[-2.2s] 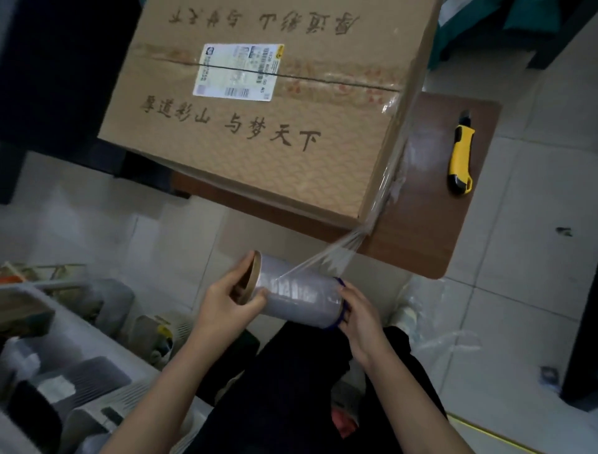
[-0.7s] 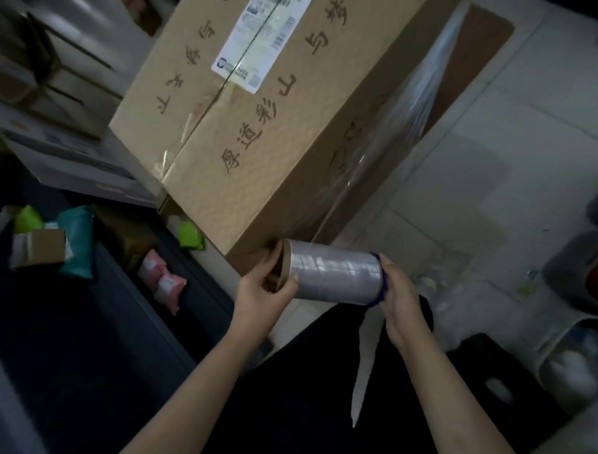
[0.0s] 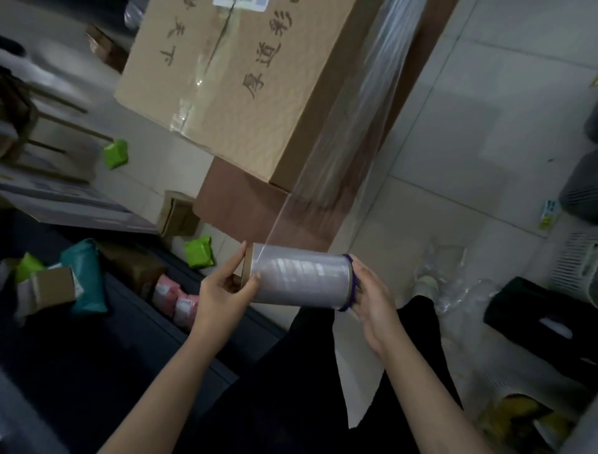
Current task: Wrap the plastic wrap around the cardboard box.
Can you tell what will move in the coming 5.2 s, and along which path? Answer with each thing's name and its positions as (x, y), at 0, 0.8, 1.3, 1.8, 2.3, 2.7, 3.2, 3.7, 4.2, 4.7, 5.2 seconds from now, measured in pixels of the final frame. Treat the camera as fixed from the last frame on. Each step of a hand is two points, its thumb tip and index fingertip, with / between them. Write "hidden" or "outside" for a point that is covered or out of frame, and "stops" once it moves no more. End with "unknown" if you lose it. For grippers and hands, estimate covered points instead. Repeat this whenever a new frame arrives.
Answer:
roll of clear plastic wrap: (299, 277) (207, 260) (169, 213) (154, 198) (126, 127) (116, 86) (132, 23) outside outside outside outside
left hand: (259, 273)/(250, 243) (172, 244)/(173, 207) (136, 189)/(153, 155) (124, 176)/(143, 143) (101, 96)/(126, 76) (95, 53)/(115, 37) outside outside outside outside outside
right hand: (351, 263)/(343, 256) (258, 265)/(259, 257) (215, 240)/(212, 232) (199, 231)/(200, 221) (156, 168)/(161, 160) (142, 132)/(142, 123) (148, 77)/(159, 70) (164, 46)/(158, 28) outside outside outside

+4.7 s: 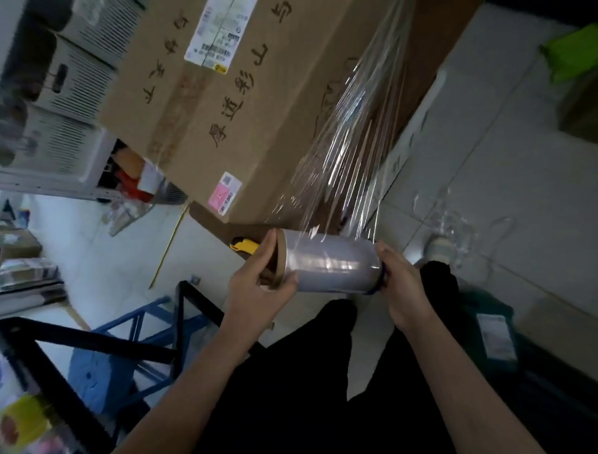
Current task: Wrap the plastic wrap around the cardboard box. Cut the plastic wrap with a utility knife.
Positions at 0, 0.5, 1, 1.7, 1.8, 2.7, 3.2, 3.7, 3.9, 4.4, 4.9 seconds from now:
roll of clear plastic wrap: (328, 262) (239, 301) (184, 275) (186, 214) (188, 207) (186, 209) (189, 202) (188, 199) (185, 211) (189, 211) (188, 208)
yellow and black utility knife: (246, 246) (246, 246) (246, 246) (246, 246) (246, 246) (250, 254) (261, 261) (175, 243) (171, 231) (161, 228) (162, 227)
left hand: (294, 273)/(274, 228) (199, 306)/(185, 268) (145, 274)/(142, 234) (149, 214)/(157, 185) (154, 206)/(162, 181) (180, 213)/(187, 194) (176, 197)/(182, 176) (171, 185)/(181, 167) (170, 189)/(183, 172) (176, 189)/(189, 174) (177, 186)/(190, 171)
right hand: (375, 247)/(367, 243) (288, 287)/(287, 279) (234, 276)/(231, 267) (226, 232)/(225, 220) (230, 227)/(227, 214) (248, 239)/(261, 260) (253, 262)/(273, 268) (182, 245)/(200, 236) (183, 236)/(196, 225) (180, 232)/(194, 222) (187, 234)/(197, 224)

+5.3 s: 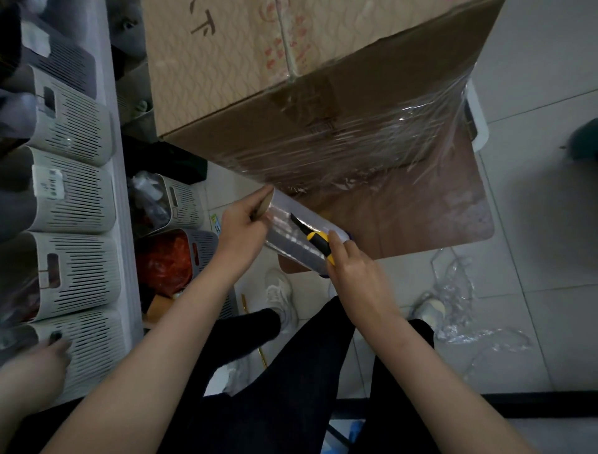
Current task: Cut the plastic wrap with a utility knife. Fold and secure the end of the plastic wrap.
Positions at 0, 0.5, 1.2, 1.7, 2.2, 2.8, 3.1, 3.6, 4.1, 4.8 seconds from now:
roll of clear plastic wrap: (303, 232) (305, 235) (306, 234) (303, 234) (301, 236) (286, 245) (290, 241) (301, 222) stops
yellow and black utility knife: (321, 244) (375, 268) (416, 217) (412, 224) stops
left hand: (268, 216)/(270, 187) (267, 217)/(276, 189) (266, 219)/(288, 209) (265, 219)/(286, 208) (268, 217)/(284, 209) (247, 234)/(263, 225) (261, 229)/(272, 216) (325, 252)/(331, 230) (330, 239)/(328, 236) (303, 227)/(306, 226)
right hand: (335, 268)/(338, 238) (392, 304)/(392, 269) (422, 230)/(432, 197) (319, 238)/(323, 206) (290, 221)/(293, 209) (337, 164)/(340, 161) (292, 216)/(294, 210) (314, 257)/(325, 239) (311, 261)/(317, 245) (332, 227)/(326, 217)

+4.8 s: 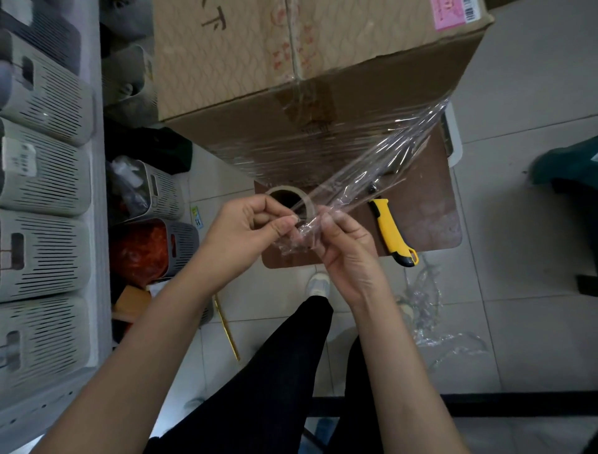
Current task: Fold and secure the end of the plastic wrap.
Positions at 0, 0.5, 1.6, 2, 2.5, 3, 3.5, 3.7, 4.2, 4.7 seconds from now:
left hand: (293, 220)/(296, 219) (276, 196)/(280, 196) (268, 187)/(272, 178) (253, 179)/(258, 165) (230, 140)/(231, 142) (232, 134)/(229, 140) (233, 124)/(208, 145) (232, 124)/(205, 134) (227, 120)/(186, 125) (222, 118)/(141, 79)
right hand: (320, 223)/(314, 213) (322, 226)/(323, 223) (311, 229)/(307, 228) (289, 222)/(290, 215) (271, 182)/(268, 181) (274, 166)/(273, 166) (271, 150)/(294, 177) (270, 150)/(304, 179) (271, 153)/(306, 178) (286, 181)/(308, 200)

